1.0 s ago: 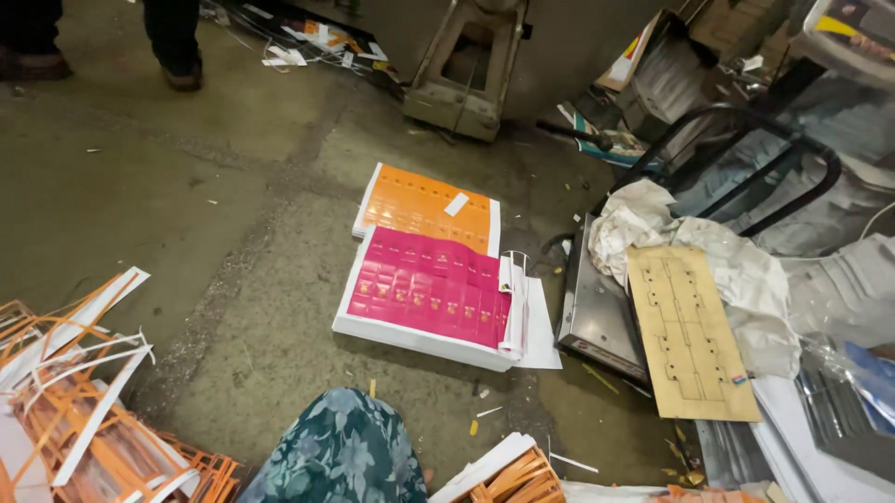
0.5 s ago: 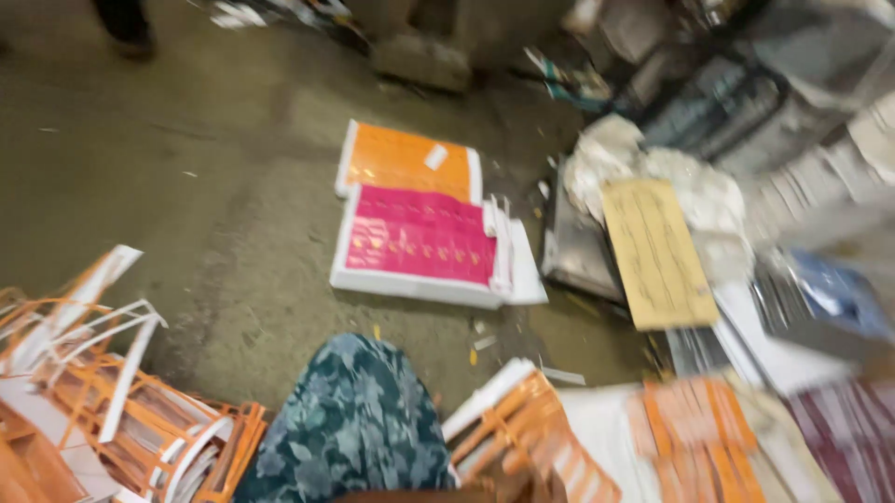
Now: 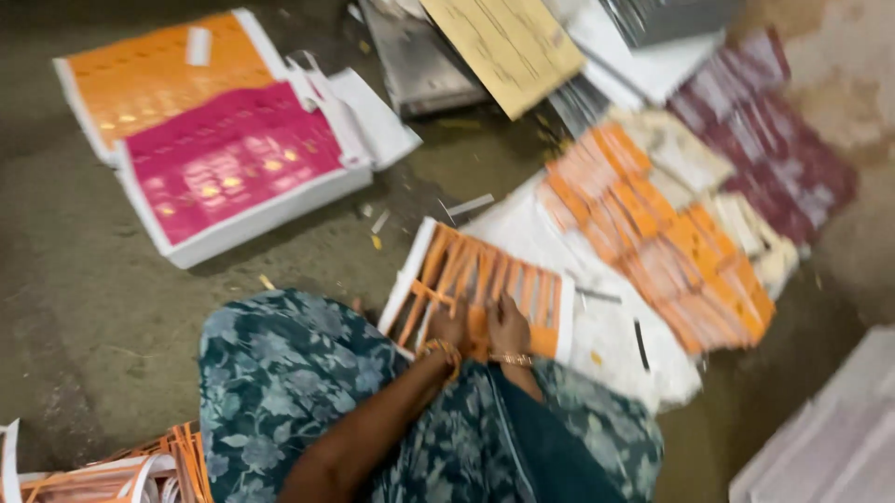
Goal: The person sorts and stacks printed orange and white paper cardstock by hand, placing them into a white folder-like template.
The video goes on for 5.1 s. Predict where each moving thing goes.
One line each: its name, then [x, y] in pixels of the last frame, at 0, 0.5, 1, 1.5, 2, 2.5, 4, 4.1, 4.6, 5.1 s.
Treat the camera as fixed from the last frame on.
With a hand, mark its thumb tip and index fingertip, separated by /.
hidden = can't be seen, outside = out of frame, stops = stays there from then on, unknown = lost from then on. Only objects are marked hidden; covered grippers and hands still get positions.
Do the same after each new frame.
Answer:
small bunch of orange cards: [477, 330] [471, 330] [462, 326] [453, 332] [489, 351] [556, 321] [525, 265] [530, 228] [568, 203] [576, 200]
left hand: [468, 294]/[465, 316] [453, 293]/[457, 320] [446, 295]/[450, 325] [443, 300]/[458, 315] [445, 296]/[456, 317] [476, 324]/[460, 307] [518, 249]/[505, 260] [525, 215]/[511, 227] [563, 181]/[553, 204] [579, 171]/[590, 196]
right hand: [491, 301]/[503, 293] [493, 296]/[501, 295] [475, 309]/[493, 296] [455, 336]/[464, 316] [496, 356]/[500, 343] [564, 320]/[562, 320] [538, 306]/[573, 292] [541, 307]/[569, 297] [537, 308]/[553, 296] [536, 309]/[550, 296]

